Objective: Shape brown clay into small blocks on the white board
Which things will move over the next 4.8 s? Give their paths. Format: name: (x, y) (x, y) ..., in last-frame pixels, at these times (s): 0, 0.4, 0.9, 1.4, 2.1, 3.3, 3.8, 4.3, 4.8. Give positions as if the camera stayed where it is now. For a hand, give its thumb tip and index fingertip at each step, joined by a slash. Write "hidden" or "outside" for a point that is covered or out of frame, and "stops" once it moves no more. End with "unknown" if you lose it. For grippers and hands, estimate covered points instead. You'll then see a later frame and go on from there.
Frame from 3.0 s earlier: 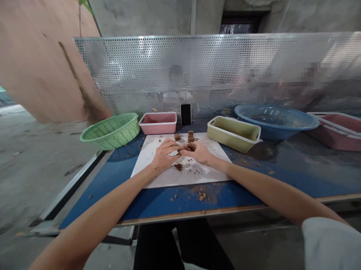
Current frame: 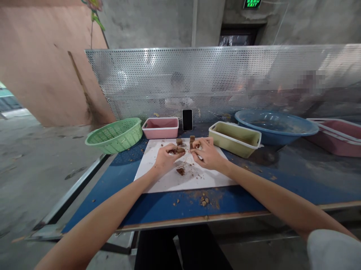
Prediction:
large brown clay lump: (179, 151) (177, 151) (178, 152) (176, 150) (176, 150) (172, 148) (171, 148) (172, 148) (174, 152)
small rounded brown clay block: hidden hidden hidden hidden hidden (185, 150) (188, 150) (185, 151) (181, 160)
left hand: (185, 153)/(182, 153) (184, 154)/(183, 153) (184, 154)/(182, 154) (184, 152)/(182, 152) (187, 152)/(186, 152) (184, 147)/(185, 150) (185, 151)/(185, 149) (182, 146)/(183, 148) (181, 155)/(180, 151)
right hand: (191, 154)/(186, 151) (187, 159)/(181, 151) (185, 160)/(181, 151) (187, 156)/(183, 146) (186, 156)/(182, 148) (185, 155)/(185, 146) (185, 154)/(185, 145) (183, 156)/(183, 149) (184, 159)/(182, 155)

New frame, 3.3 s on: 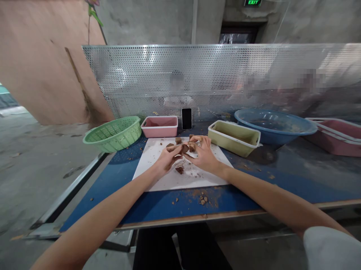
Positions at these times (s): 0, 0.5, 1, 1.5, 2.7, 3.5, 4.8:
large brown clay lump: (171, 147) (170, 147) (171, 147) (173, 150) (173, 154) stops
small rounded brown clay block: (184, 149) (187, 149) (184, 150) (180, 159) stops
left hand: (183, 146)/(184, 149) (184, 150)/(184, 148) (181, 145)/(182, 146) (180, 153)/(179, 150) (182, 162)/(181, 149) stops
right hand: (184, 153)/(184, 144) (184, 153)/(184, 143) (182, 155)/(182, 147) (183, 158)/(181, 154) (183, 160)/(184, 164) (184, 160)/(179, 158) (185, 157)/(182, 161)

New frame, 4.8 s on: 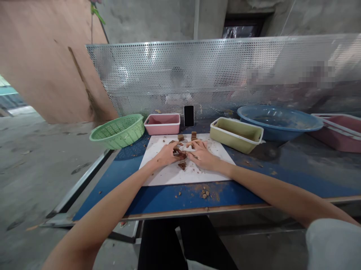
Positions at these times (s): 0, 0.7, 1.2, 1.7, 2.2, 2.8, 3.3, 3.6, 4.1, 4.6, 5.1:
large brown clay lump: (176, 151) (174, 143) hidden hidden hidden hidden hidden hidden (173, 146) (176, 148) (176, 149)
right hand: (188, 153)/(184, 157) (190, 148)/(187, 149) (190, 147)/(188, 151) (188, 152)/(185, 158) (187, 155)/(184, 159) (186, 157)/(184, 161) (188, 152)/(185, 156) (187, 154)/(186, 159) (190, 151)/(188, 157) (190, 151)/(191, 157) (189, 150)/(187, 158)

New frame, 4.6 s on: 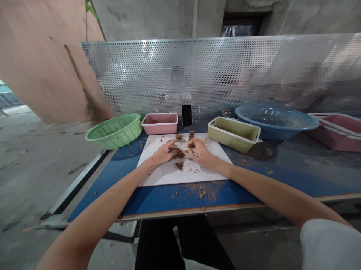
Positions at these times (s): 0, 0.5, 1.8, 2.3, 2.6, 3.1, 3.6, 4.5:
left hand: (179, 152)/(182, 142) (177, 154)/(182, 142) (184, 158)/(184, 142) stops
right hand: (188, 151)/(188, 157) (186, 150)/(185, 158) (184, 151)/(185, 153) (184, 151)/(186, 154) (185, 151)/(186, 153) (184, 155)/(183, 160) stops

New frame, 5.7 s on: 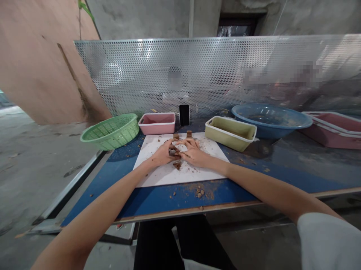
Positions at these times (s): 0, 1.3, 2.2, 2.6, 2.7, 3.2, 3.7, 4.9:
large brown clay lump: (171, 149) (170, 147) (167, 143) stops
left hand: (182, 159)/(180, 141) (174, 151)/(177, 144) (160, 143)/(167, 138) (176, 156)/(179, 150) (177, 158)/(180, 151) (177, 156)/(182, 147) (163, 148)/(173, 140) (168, 161)/(173, 156)
right hand: (180, 154)/(177, 157) (183, 155)/(177, 159) (178, 171)/(175, 165) (177, 170)/(177, 164) (178, 170)/(178, 164) (179, 164)/(179, 161) (181, 156)/(177, 153) (174, 164)/(179, 154)

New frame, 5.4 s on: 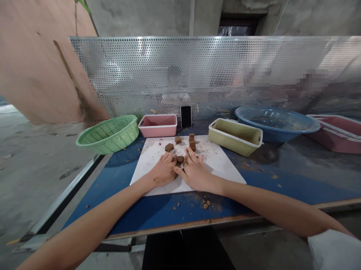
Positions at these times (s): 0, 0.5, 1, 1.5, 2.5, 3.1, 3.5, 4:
left hand: (175, 170)/(176, 168) (174, 164)/(174, 165) (173, 164)/(174, 166) (179, 167)/(177, 169) (172, 161)/(174, 162) (173, 162)/(174, 168) (175, 164)/(176, 170) (175, 166)/(176, 172)
right hand: (174, 168)/(180, 158) (179, 162)/(183, 155) (177, 161)/(181, 156) (180, 169)/(180, 156) (181, 164)/(178, 159) (182, 163)/(179, 160) (183, 162)/(182, 161) (182, 166)/(182, 165)

